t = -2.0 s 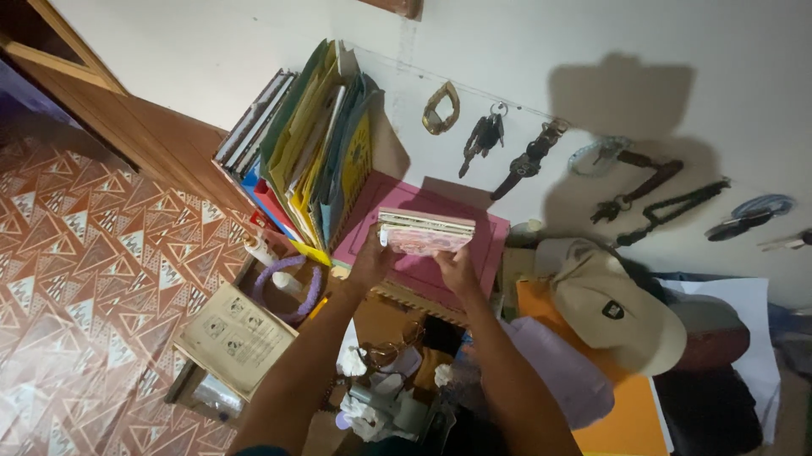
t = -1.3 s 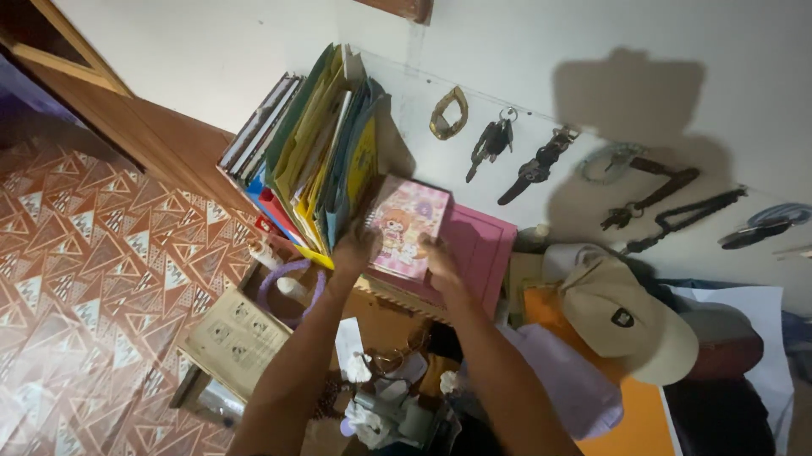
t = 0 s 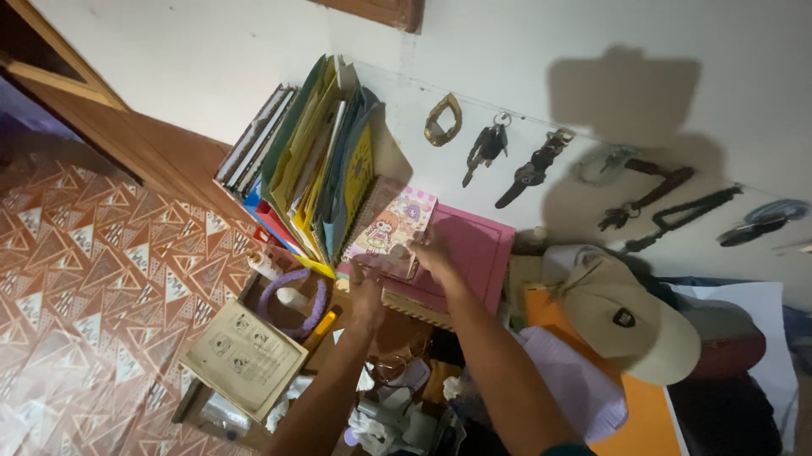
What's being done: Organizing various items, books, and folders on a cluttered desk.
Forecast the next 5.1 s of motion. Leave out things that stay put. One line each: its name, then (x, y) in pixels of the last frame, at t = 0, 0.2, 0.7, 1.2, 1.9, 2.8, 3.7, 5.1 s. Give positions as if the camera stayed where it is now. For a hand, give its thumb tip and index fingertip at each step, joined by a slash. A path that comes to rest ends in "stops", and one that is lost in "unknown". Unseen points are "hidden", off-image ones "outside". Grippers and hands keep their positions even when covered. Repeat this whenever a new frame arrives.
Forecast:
stack of old beige booklets: (244, 358) (244, 358) (244, 358) (244, 358) (244, 358) (244, 358) (244, 358) (274, 354)
left hand: (376, 268)/(355, 256) (378, 272)/(357, 257) (389, 279)/(375, 256) (454, 296)/(443, 272) (539, 352)/(543, 337) (519, 350)/(523, 342) (272, 365)/(247, 369) (271, 374)/(258, 367)
right hand: (409, 244)/(419, 234) (422, 242)/(438, 228) (509, 268)/(515, 255) (618, 340)/(621, 326) (661, 408)/(674, 404) (665, 398)/(665, 387) (462, 329)/(467, 314) (404, 336)/(402, 309)

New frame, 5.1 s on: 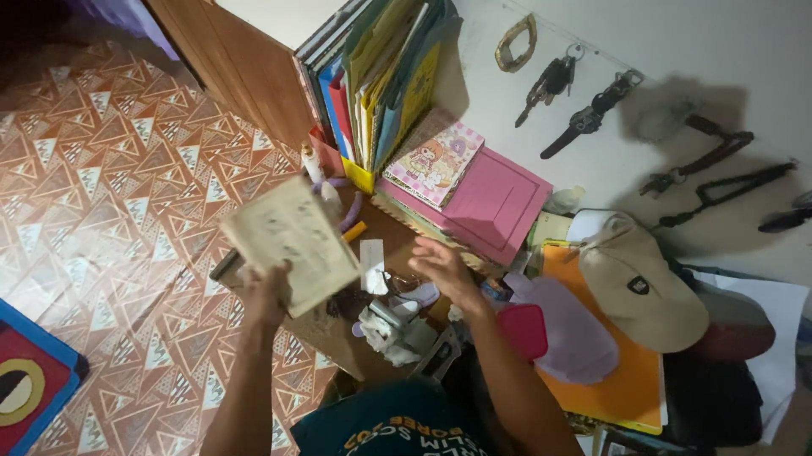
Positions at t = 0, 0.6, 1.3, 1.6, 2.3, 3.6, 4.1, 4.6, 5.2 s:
stack of old beige booklets: (291, 246) (407, 234) (411, 228) (438, 189) (430, 155) (432, 146) (424, 136) stops
left hand: (284, 262)/(273, 256) (386, 249)/(389, 229) (385, 241)/(377, 209) (403, 192)/(391, 173) (390, 185)/(382, 173) (329, 231)/(332, 229) (312, 171)/(288, 154) (320, 211)/(313, 190) (305, 235)/(302, 213)
right hand: (412, 260)/(416, 238) (417, 253)/(425, 238) (417, 252)/(430, 243) (440, 208)/(446, 200) (430, 169)/(440, 172) (427, 199)/(453, 165) (422, 204)/(453, 172) (423, 203)/(443, 181) (426, 209)/(440, 191)

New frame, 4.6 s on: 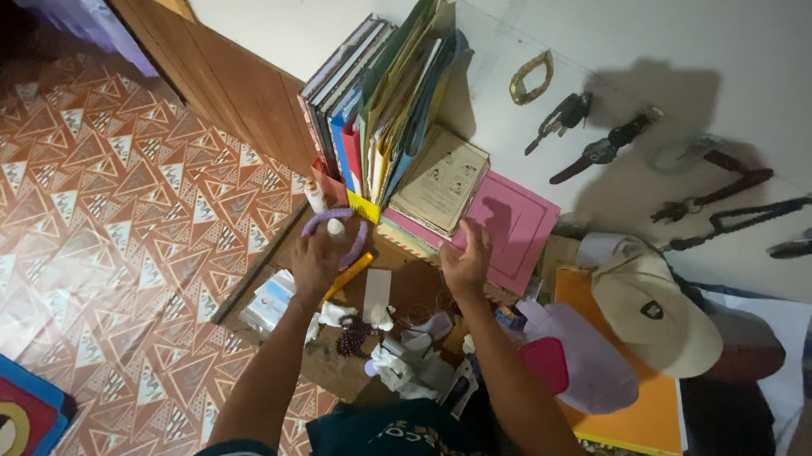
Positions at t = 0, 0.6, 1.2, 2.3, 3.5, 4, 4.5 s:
fuzzy purple headband: (335, 237) (335, 237) (323, 233) (369, 156) outside outside outside
left hand: (332, 246)/(324, 226) (316, 270)/(312, 247) (323, 265)/(324, 252) (330, 157)/(355, 133) outside outside outside
right hand: (443, 240)/(464, 217) (444, 244)/(459, 226) (443, 242)/(456, 225) (409, 176)/(410, 159) (491, 189)/(497, 174) (490, 195)/(497, 179) (486, 192)/(492, 181)

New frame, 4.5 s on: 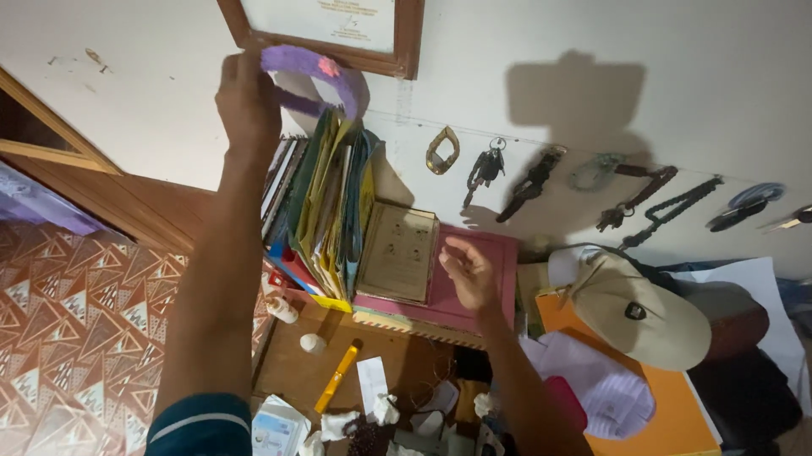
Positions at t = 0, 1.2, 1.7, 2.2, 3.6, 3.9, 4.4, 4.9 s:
fuzzy purple headband: (308, 81) (315, 73) (319, 91) (313, 91) (317, 133) stops
yellow-orange pen-like tube: (337, 375) (337, 375) (337, 375) (337, 375) (337, 375) (337, 375) (337, 375) (359, 355)
left hand: (265, 71)/(269, 46) (272, 59)/(276, 31) (282, 93)/(284, 47) (281, 96)/(266, 52) (214, 254)/(200, 249) (275, 340)/(267, 334) (332, 374)/(319, 365) (358, 376)/(339, 350)
right hand: (443, 257)/(446, 242) (454, 267)/(457, 252) (455, 269)/(458, 254) (452, 272)/(455, 258) (461, 290)/(459, 276) (462, 305)/(459, 291) (453, 320)/(450, 308) (447, 337)/(445, 326)

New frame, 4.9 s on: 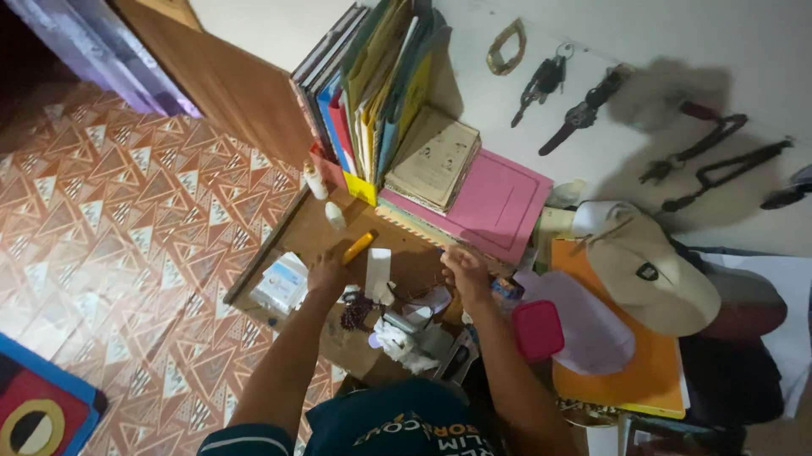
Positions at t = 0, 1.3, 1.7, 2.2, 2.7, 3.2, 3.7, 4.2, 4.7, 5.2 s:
yellow-orange pen-like tube: (357, 247) (367, 213) (315, 184) (301, 126) (307, 122) (316, 135) (324, 146) (332, 155) stops
crumpled white tissue: (294, 299) (294, 299) (294, 299) (294, 299) (294, 299) (294, 299) (294, 299) (301, 299) (308, 300) (315, 300)
crumpled white tissue: (383, 294) (383, 294) (383, 294) (383, 294) (383, 294) (383, 294) (383, 294) (383, 294) (379, 282) (383, 274)
left hand: (352, 277)/(340, 249) (377, 236)/(369, 204) (334, 197)/(332, 195) (316, 136)/(303, 120) (319, 132)/(306, 123) (330, 160)/(321, 146) (325, 172)/(315, 154) (341, 298)/(333, 271) (340, 301)/(333, 275) (326, 307)/(316, 282)
right hand: (445, 256)/(446, 248) (377, 230)/(379, 215) (371, 226)/(378, 203) (392, 232)/(403, 216) (398, 232)/(408, 218) (397, 239)/(408, 224) (401, 247)/(410, 234) (390, 273)/(389, 263) (381, 301)/(378, 282) (392, 283)/(385, 265)

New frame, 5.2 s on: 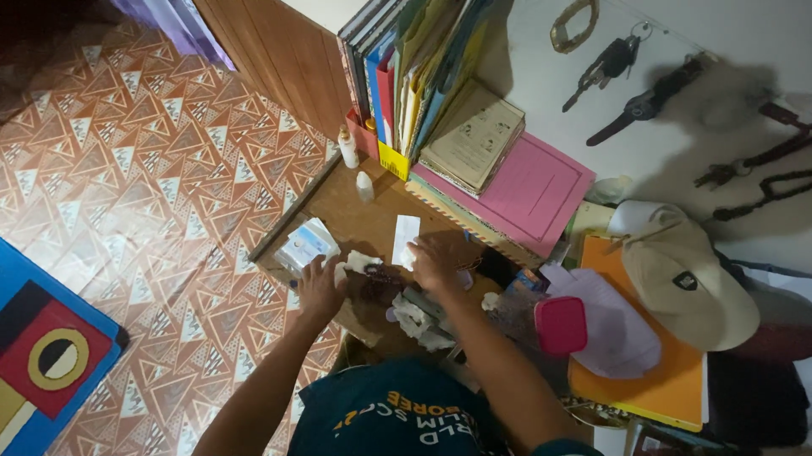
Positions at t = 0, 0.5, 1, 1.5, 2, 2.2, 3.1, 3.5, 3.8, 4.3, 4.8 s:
crumpled white tissue: (339, 274) (335, 271) (337, 268) (380, 239) (445, 251) (443, 253) (448, 234) (460, 250) (455, 262) (429, 247) (442, 244)
crumpled white tissue: (363, 262) (363, 262) (363, 262) (363, 262) (362, 267) (362, 267) (450, 233) (458, 250) (453, 263) (427, 249) (441, 245)
crumpled white tissue: (409, 255) (410, 256) (421, 246) (410, 236) (449, 236) (450, 240) (456, 226) (466, 244) (461, 257) (432, 247) (445, 242)
white paper slip: (406, 237) (406, 237) (406, 237) (406, 237) (406, 237) (406, 237) (406, 237) (406, 237) (416, 236) (416, 218) (434, 215)
left hand: (346, 281)/(337, 255) (347, 279)/(340, 257) (339, 276)/(335, 255) (376, 243)/(376, 234) (360, 271)/(365, 249) (355, 272)/(353, 254) (407, 221)/(401, 216) (406, 260)/(403, 233) (405, 249)/(403, 237) (410, 236)/(412, 228) (420, 225)/(421, 225)
right hand: (413, 264)/(407, 245) (410, 256)/(408, 250) (421, 241)/(415, 241) (415, 230)/(407, 221) (437, 230)/(439, 224) (438, 234)/(439, 235) (449, 213)/(445, 216) (460, 231)/(457, 227) (454, 246)/(454, 234) (428, 235)/(426, 221) (439, 223)/(439, 222)

